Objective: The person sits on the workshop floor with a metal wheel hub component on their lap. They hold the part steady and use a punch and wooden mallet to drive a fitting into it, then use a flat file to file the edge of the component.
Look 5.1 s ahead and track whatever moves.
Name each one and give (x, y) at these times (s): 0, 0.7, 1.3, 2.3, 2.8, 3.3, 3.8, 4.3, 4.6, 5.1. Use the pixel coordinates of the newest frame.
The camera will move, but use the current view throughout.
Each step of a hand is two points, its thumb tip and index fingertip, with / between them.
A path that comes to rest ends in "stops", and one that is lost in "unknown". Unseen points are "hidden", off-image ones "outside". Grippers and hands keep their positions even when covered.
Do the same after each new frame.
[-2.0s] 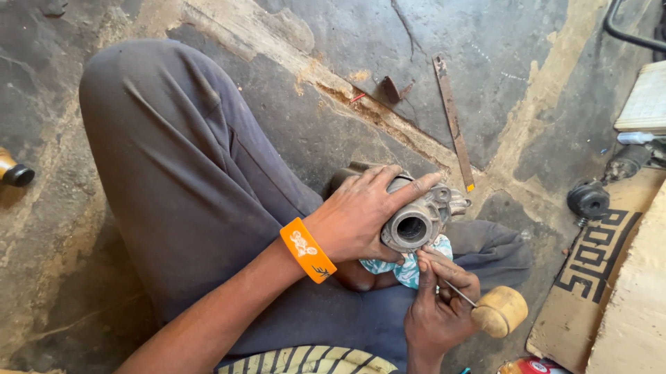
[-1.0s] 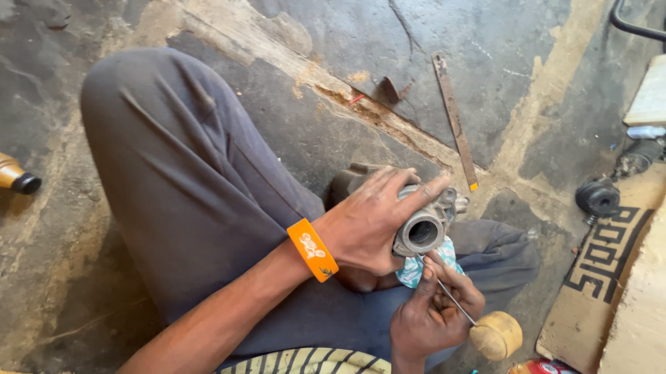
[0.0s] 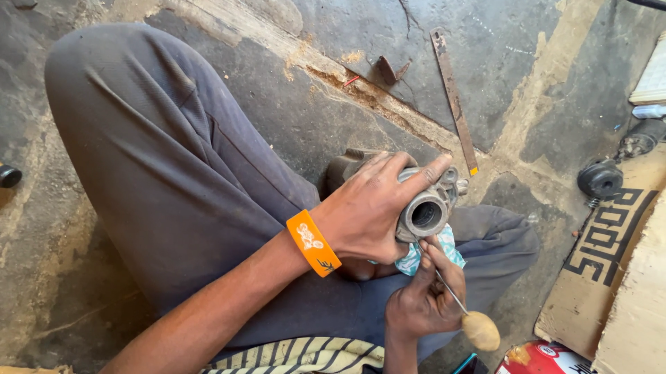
grey cast metal housing: (425, 201) (426, 196) (423, 194) (424, 193) (422, 190) (425, 187) (426, 190) (426, 196) (426, 200) (415, 202)
thin punch with wooden head: (471, 318) (449, 330) (461, 318) (471, 309) (482, 304) (470, 318) (470, 321) (444, 288) (480, 282) (555, 286)
left hand: (411, 244)/(445, 152) (415, 246)/(443, 145) (411, 242)/(440, 141) (411, 236)/(441, 137) (408, 236)/(436, 135) (416, 230)/(430, 130) (416, 235)/(433, 133) (429, 251)/(433, 141) (420, 252)/(438, 149) (402, 243)/(439, 158)
right hand: (428, 253)/(433, 249) (413, 254)/(409, 248) (413, 252)/(406, 255) (410, 248)/(406, 249) (415, 244)/(412, 250) (422, 242)/(413, 249) (421, 248)/(413, 250) (421, 253)/(411, 255) (415, 253)/(413, 258) (475, 268)/(492, 256)

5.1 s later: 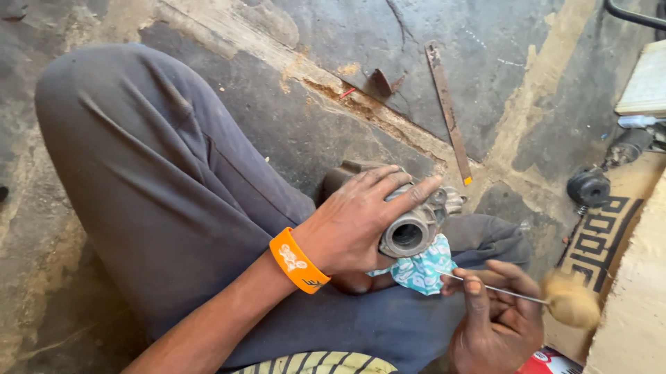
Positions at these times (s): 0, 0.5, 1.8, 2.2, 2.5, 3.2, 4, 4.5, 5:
grey cast metal housing: (414, 218) (412, 218) (410, 218) (411, 219) (409, 217) (409, 218) (411, 237) stops
thin punch with wooden head: (552, 301) (495, 309) (545, 317) (530, 310) (538, 315) (535, 305) (524, 294) (520, 314) (485, 351)
left hand: (401, 258)/(438, 176) (386, 265)/(434, 173) (415, 282)/(414, 165) (415, 281)/(412, 166) (410, 278)/(409, 165) (409, 279)/(408, 166) (401, 297)/(426, 182) (400, 292)/(425, 182) (404, 288)/(429, 186)
right hand: (473, 282)/(490, 270) (432, 277)/(434, 269) (461, 269)/(465, 263) (451, 267)/(452, 254) (456, 262)/(458, 254) (451, 262)/(453, 255) (447, 280)/(446, 269) (442, 292)/(440, 282) (419, 297)/(417, 298)

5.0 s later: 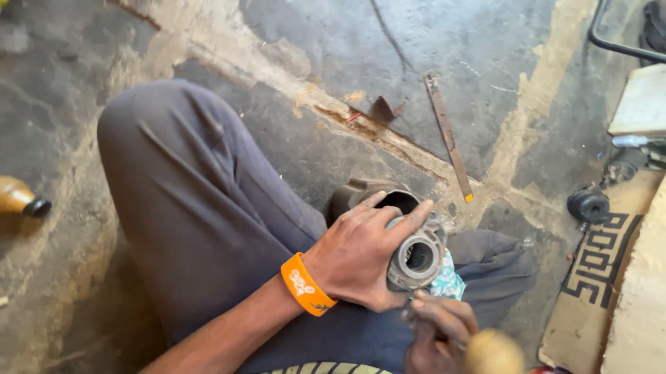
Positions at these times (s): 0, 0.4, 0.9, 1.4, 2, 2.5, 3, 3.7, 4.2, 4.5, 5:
grey cast metal housing: (416, 246) (420, 233) (425, 237) (423, 236) (322, 162) (358, 27) (346, 56) (342, 48) (349, 37) (425, 93) (432, 215)
thin punch with wooden head: (487, 353) (523, 328) (406, 290) (362, 284) stops
left hand: (409, 293)/(428, 198) (414, 282)/(438, 187) (424, 290)/(449, 193) (433, 288)/(443, 182) (266, 164)/(319, 159) (373, 85)/(365, 14) (333, 105)/(365, 65) (329, 84)/(361, 46) (353, 76)/(351, 21) (428, 104)/(414, 55) (458, 214)/(439, 181)
right hand: (424, 305)/(422, 306) (464, 320)/(467, 306) (392, 326)/(394, 310) (460, 205)/(443, 201) (463, 193)/(423, 193) (456, 193)/(421, 191) (449, 194)/(419, 193) (450, 195)/(422, 194) (448, 194)/(421, 194) (444, 191)/(418, 191) (479, 189)/(439, 183)

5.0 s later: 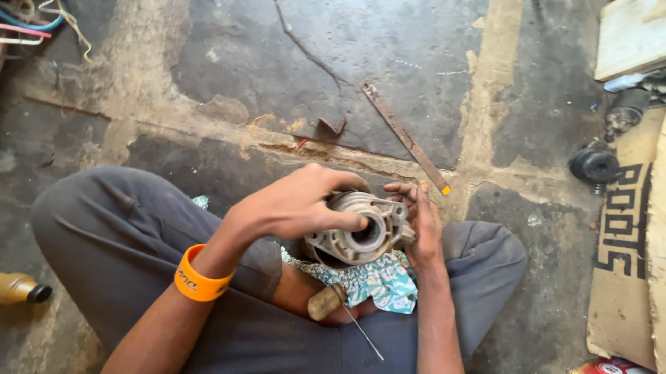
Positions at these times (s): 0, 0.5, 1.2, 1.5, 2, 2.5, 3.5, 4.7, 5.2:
grey cast metal housing: (359, 226) (366, 237) (352, 249) (351, 248) (351, 248) (351, 248) (351, 248) (351, 248) (357, 250)
flat rusty blade with yellow tip: (406, 139) (406, 139) (406, 139) (406, 139) (403, 143) (399, 147) (408, 155) (444, 174) (538, 211)
left hand: (363, 224)/(361, 191) (357, 235)/(333, 223) (349, 260)/(391, 204) (409, 206)/(420, 187) (373, 138)/(375, 137) (345, 100)/(323, 86) (373, 148)/(376, 142) (414, 227)/(404, 208) (336, 303)/(390, 204)
right hand: (428, 184)/(391, 187) (412, 189)/(390, 190) (423, 180)/(404, 183) (424, 166)/(437, 154) (413, 173)/(424, 165) (422, 176)/(419, 166) (442, 168)/(437, 155) (460, 151)/(464, 143) (496, 183)/(488, 171)

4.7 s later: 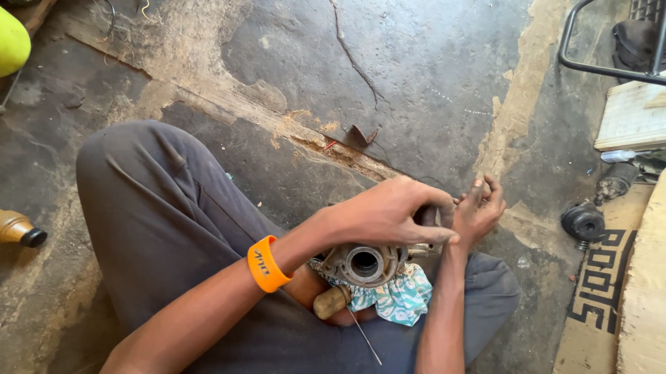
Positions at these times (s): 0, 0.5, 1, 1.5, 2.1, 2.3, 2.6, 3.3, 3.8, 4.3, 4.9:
flat rusty blade with yellow tip: (458, 203) (541, 252) (484, 325) (458, 330) (460, 327) (472, 326) (472, 330) (515, 339) (527, 342) (515, 273) (512, 248)
left hand: (450, 242)/(437, 224) (357, 301)/(419, 217) (362, 298)/(408, 222) (363, 298)/(408, 220) (364, 298)/(408, 216) (361, 298)/(406, 217) (426, 222)/(420, 191) (439, 217)/(432, 200) (394, 194)/(387, 191) (396, 201)/(399, 192) (396, 201)/(399, 192)
right hand: (480, 184)/(483, 178) (510, 219)/(503, 207) (430, 298)/(435, 284) (403, 291)/(407, 278) (410, 287)/(412, 276) (411, 291)/(416, 282) (406, 291)/(407, 285) (411, 292)/(406, 285) (433, 293)/(426, 285) (419, 258)/(415, 256) (414, 249)/(411, 249)

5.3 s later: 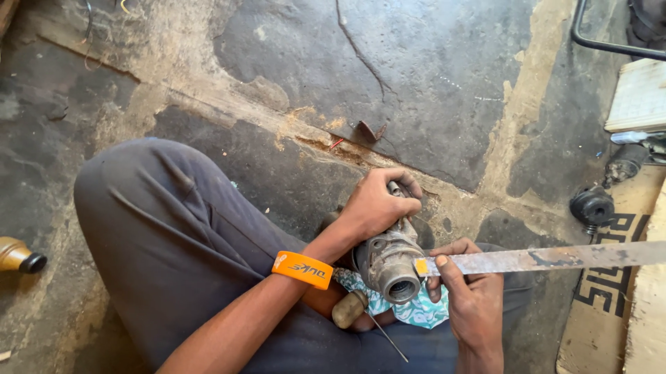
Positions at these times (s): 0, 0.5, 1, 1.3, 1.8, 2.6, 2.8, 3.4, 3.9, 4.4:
flat rusty blade with yellow tip: (546, 258) (538, 239) (494, 325) (497, 323) (543, 313) (538, 300) (544, 295) (503, 330) (460, 328) (441, 334)
right hand: (438, 256)/(433, 254) (434, 255)/(427, 253) (442, 290)/(443, 273) (440, 282)/(440, 264) (446, 278)/(434, 263) (432, 271)/(424, 260) (431, 267)/(424, 259) (439, 285)/(433, 267) (428, 291)/(428, 263) (424, 288)/(429, 262)

